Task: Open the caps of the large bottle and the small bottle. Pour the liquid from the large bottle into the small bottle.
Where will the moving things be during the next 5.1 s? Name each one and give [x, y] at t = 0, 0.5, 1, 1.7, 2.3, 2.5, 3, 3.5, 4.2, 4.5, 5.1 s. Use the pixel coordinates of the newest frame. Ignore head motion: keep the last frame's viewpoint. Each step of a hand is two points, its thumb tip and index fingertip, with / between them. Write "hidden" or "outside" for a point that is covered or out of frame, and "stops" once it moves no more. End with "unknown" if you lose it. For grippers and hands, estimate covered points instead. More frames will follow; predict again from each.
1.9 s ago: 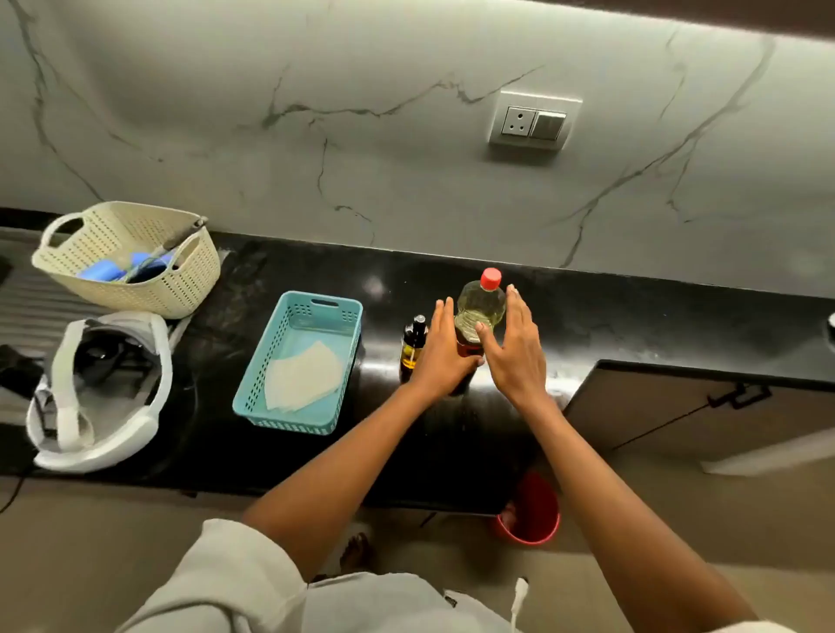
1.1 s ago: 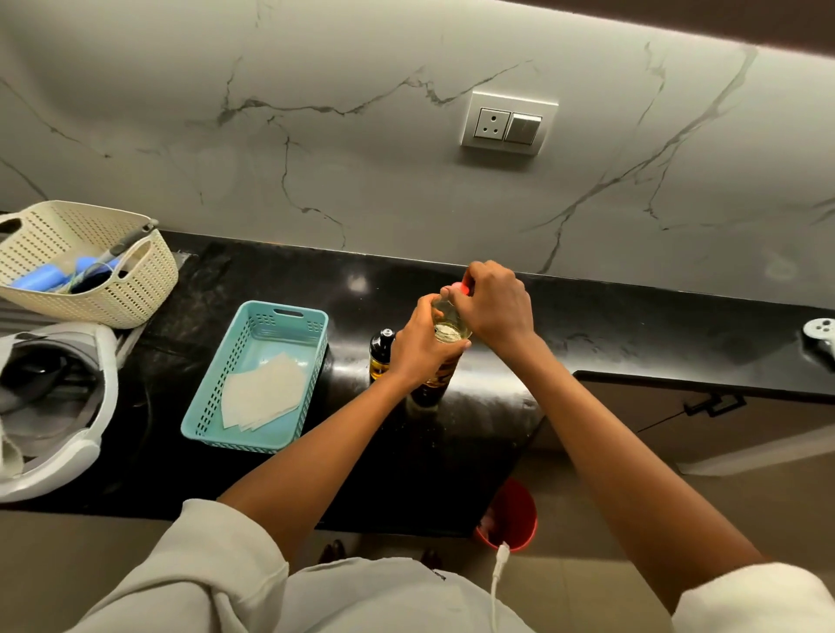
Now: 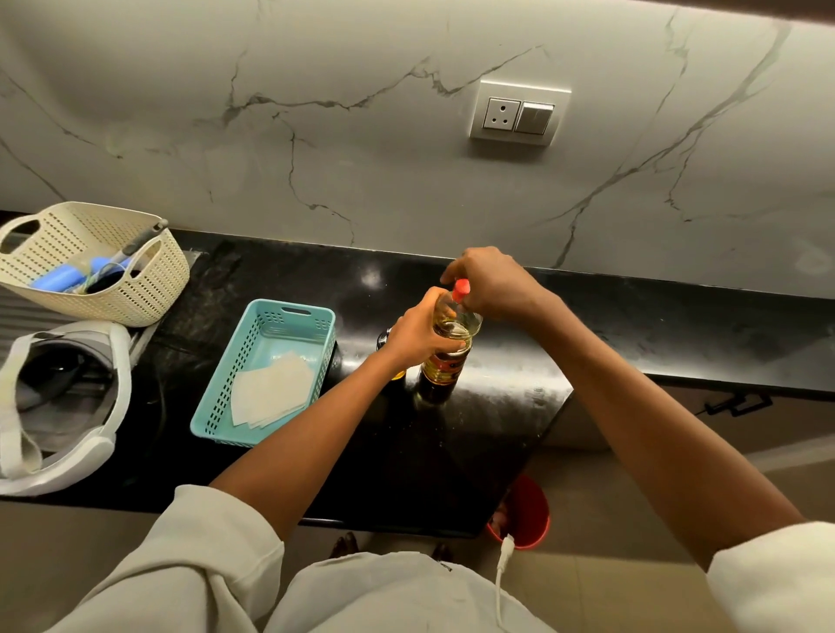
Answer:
large clear plastic oil bottle: [449, 342] [448, 342] [450, 345] [444, 336] [444, 336] [444, 336] [444, 336] [444, 336] [446, 337] [447, 331] [488, 306]
red bottle cap: [462, 286] [467, 283] [458, 421] stops
small glass bottle with black collar: [391, 363] [391, 363] [391, 363] [391, 363] [379, 363] [378, 363] [384, 358] [386, 360] [390, 357] [391, 357] [396, 325]
black nozzle cap: [385, 337] [385, 337] [385, 337] [385, 337] [384, 341] [384, 340] [437, 434] stops
left hand: [465, 345]/[455, 302] [459, 350]/[456, 305] [451, 357]/[444, 312] [389, 347]/[362, 297] [405, 370]/[390, 342] [404, 368]/[390, 343] [404, 373]/[388, 341] [403, 374]/[388, 343] [411, 373]/[393, 340] [409, 372]/[395, 342] [413, 342]/[399, 308]
right hand: [451, 298]/[449, 275] [460, 293]/[454, 279] [455, 424]/[463, 427] [410, 369]/[414, 358] [388, 336]/[392, 328] [390, 337]/[393, 328] [430, 441]/[444, 437] [435, 444]/[454, 445] [424, 340]/[458, 320] [428, 335]/[457, 322] [465, 306]/[498, 292]

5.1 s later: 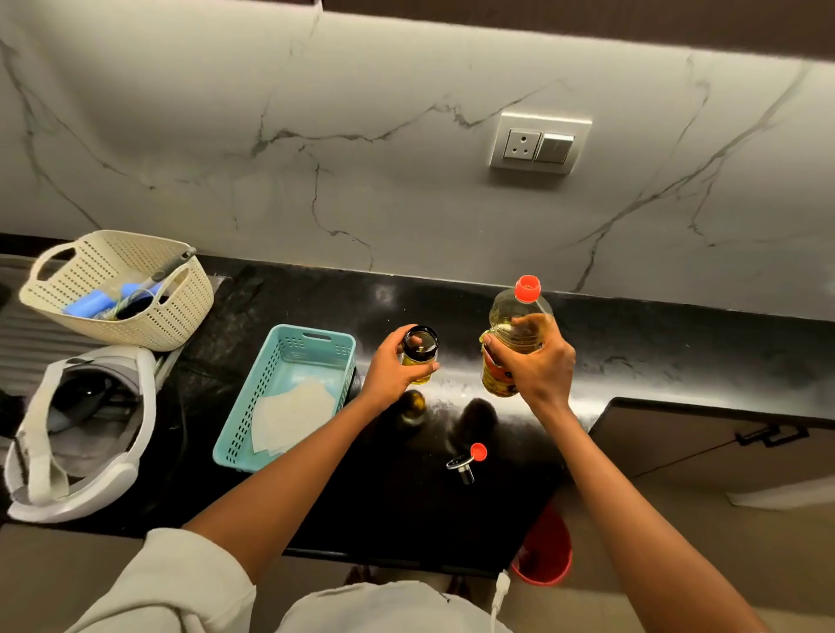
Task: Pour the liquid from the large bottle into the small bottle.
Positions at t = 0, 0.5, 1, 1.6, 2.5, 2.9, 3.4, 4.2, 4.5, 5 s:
large clear plastic oil bottle: [514, 338] [523, 314] [516, 307] [521, 310] [523, 316] [525, 319] [528, 324] [513, 336] [501, 349] [498, 365]
small glass bottle with black collar: [419, 354] [429, 331] [429, 319] [425, 324] [422, 329] [422, 334] [425, 339] [432, 345] stops
left hand: [435, 369]/[420, 335] [449, 343]/[433, 307] [447, 334]/[431, 294] [448, 336]/[429, 294] [445, 342]/[425, 302] [444, 347]/[427, 306] [446, 352]/[428, 310] [451, 361]/[436, 318] stops
right hand: [488, 335]/[521, 320] [504, 325]/[534, 298] [507, 324]/[528, 287] [510, 318]/[520, 282] [512, 327]/[519, 287] [512, 328]/[520, 291] [514, 334]/[521, 294] [506, 351]/[518, 309] [486, 365]/[508, 330] [473, 367]/[503, 341]

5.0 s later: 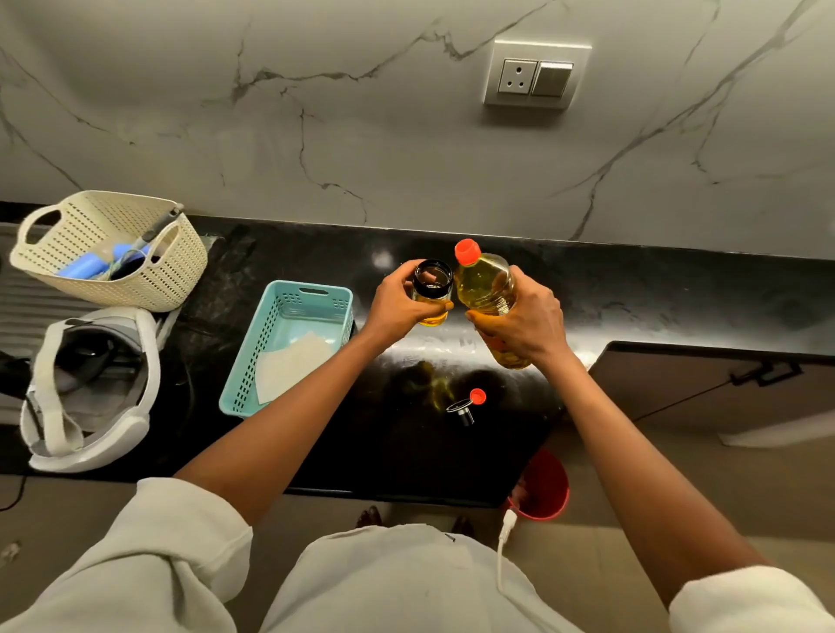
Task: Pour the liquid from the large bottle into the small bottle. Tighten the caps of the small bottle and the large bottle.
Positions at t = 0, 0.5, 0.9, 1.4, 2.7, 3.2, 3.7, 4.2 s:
small glass bottle with black collar: [432, 292] [415, 314] [418, 325] [419, 323] [415, 333] [406, 335] stops
black nozzle cap: [461, 410] [461, 410] [461, 410] [461, 410] [466, 410] [411, 313] [406, 319] [406, 319]
left hand: [447, 309]/[432, 270] [434, 331]/[414, 305] [434, 344]/[417, 317] [433, 342]/[416, 315] [428, 350]/[406, 322] [430, 342]/[417, 315] stops
right hand: [469, 311]/[498, 284] [457, 298]/[487, 280] [456, 303]/[485, 288] [455, 307]/[484, 292] [463, 421]/[471, 414] [422, 316]/[418, 297] stops

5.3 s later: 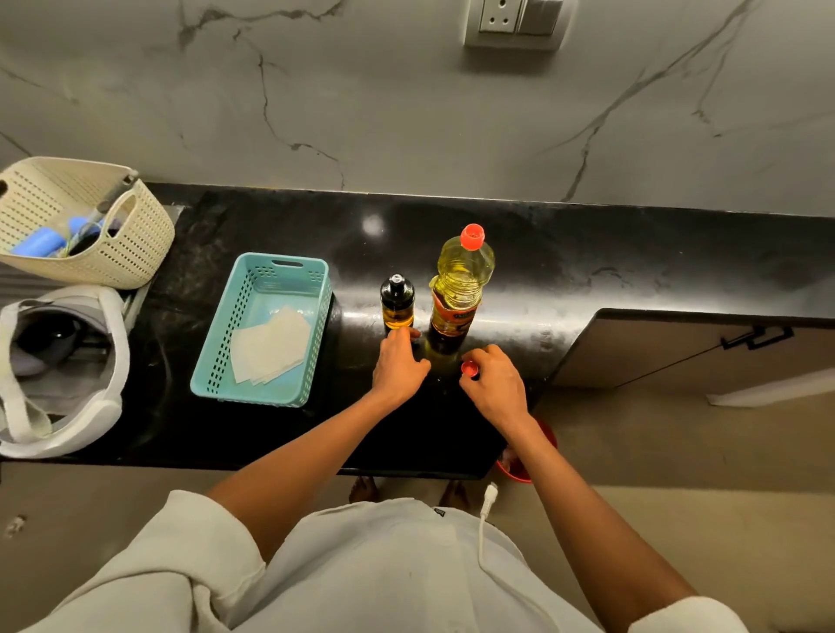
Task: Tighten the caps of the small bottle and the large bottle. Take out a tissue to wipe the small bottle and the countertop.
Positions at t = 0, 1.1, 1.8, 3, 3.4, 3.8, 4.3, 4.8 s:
red bottle cap: [470, 369] [472, 231] [470, 228] [472, 236] stops
white tissue: [270, 346] [270, 346] [270, 346] [270, 346] [270, 346] [264, 346] [255, 352] [246, 354]
left hand: [426, 362]/[416, 338] [499, 268]/[476, 242] [499, 263]/[475, 238] [363, 339]/[333, 306] [266, 367]/[254, 348] [279, 362]/[265, 357] [282, 376]/[271, 368] [283, 376]/[271, 369]
right hand: [467, 370]/[467, 362] [470, 237]/[463, 218] [470, 228]/[479, 222] [343, 288]/[356, 300] [253, 335]/[252, 326] [246, 346]/[251, 330] [240, 341]/[241, 338] [234, 345]/[240, 337]

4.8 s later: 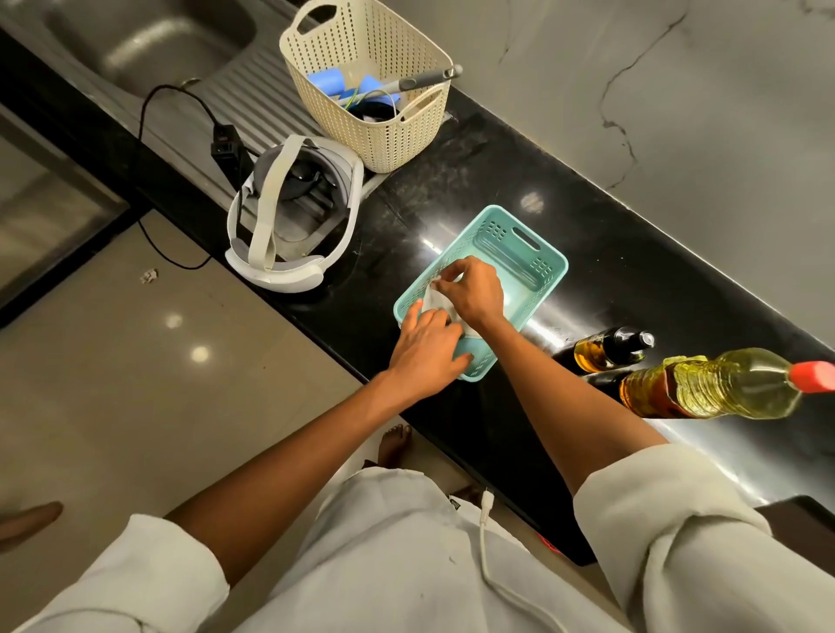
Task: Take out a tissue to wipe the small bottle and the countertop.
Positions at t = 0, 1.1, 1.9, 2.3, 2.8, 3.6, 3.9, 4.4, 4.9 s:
white tissue: [440, 299] [493, 277] [584, 461] [592, 461] [594, 440] [604, 432] [643, 408] [662, 342] [660, 343]
left hand: [473, 349]/[460, 331] [474, 351]/[462, 332] [589, 452]/[590, 441] [592, 461]/[597, 441] [576, 418]/[588, 424] [579, 403]/[612, 408] [597, 376]/[592, 315] [626, 367]/[637, 330] [618, 365]/[635, 331]
right hand: [437, 284]/[443, 279] [516, 257]/[527, 263] [606, 472]/[634, 458] [603, 476]/[620, 455] [611, 460]/[623, 446] [606, 434]/[610, 414] [657, 424]/[659, 411] [651, 377]/[673, 351] [617, 379]/[657, 352]

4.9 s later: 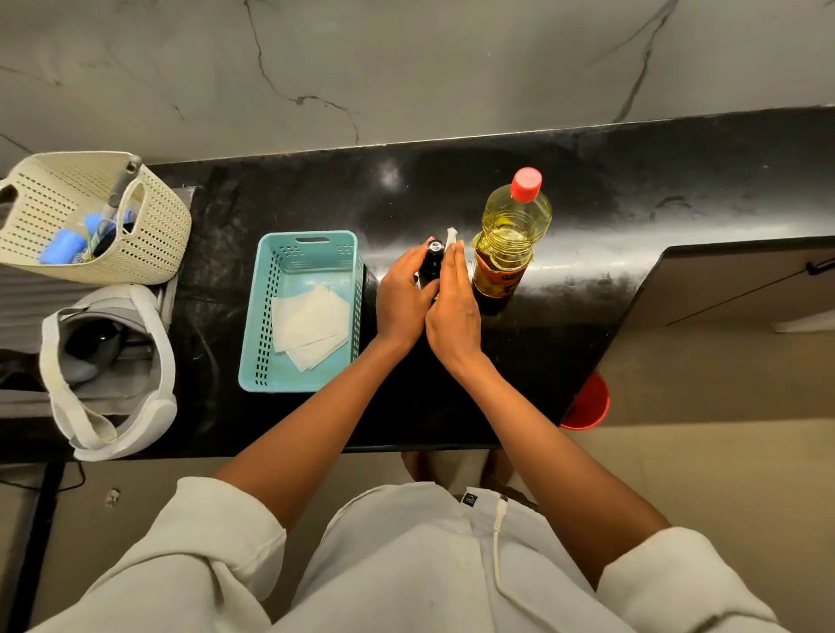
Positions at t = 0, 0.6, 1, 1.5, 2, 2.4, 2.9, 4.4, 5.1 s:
small glass bottle with black collar: [429, 271] [428, 277] [423, 275] [432, 277] [431, 286] [430, 285] [417, 282] [413, 286] [400, 279]
black nozzle cap: [434, 252] [433, 258] [425, 255] [433, 257] [434, 265] [431, 264] [420, 268] [415, 272] [406, 268]
white tissue: [451, 239] [451, 246] [430, 234] [439, 236] [441, 245] [441, 247] [438, 270] [444, 286] [425, 268]
left hand: [442, 279]/[431, 243] [430, 288]/[419, 254] [425, 283]/[416, 262] [429, 290]/[422, 263] [429, 292]/[423, 267] [424, 294]/[428, 259] [426, 297]/[429, 258] [442, 289]/[409, 276] [418, 281]/[421, 267]
right hand: [445, 291]/[456, 247] [444, 309]/[451, 257] [442, 293]/[439, 242] [450, 295]/[449, 245] [448, 300]/[449, 257] [445, 311]/[447, 258] [423, 302]/[444, 269] [431, 298]/[435, 290] [421, 276]/[430, 263]

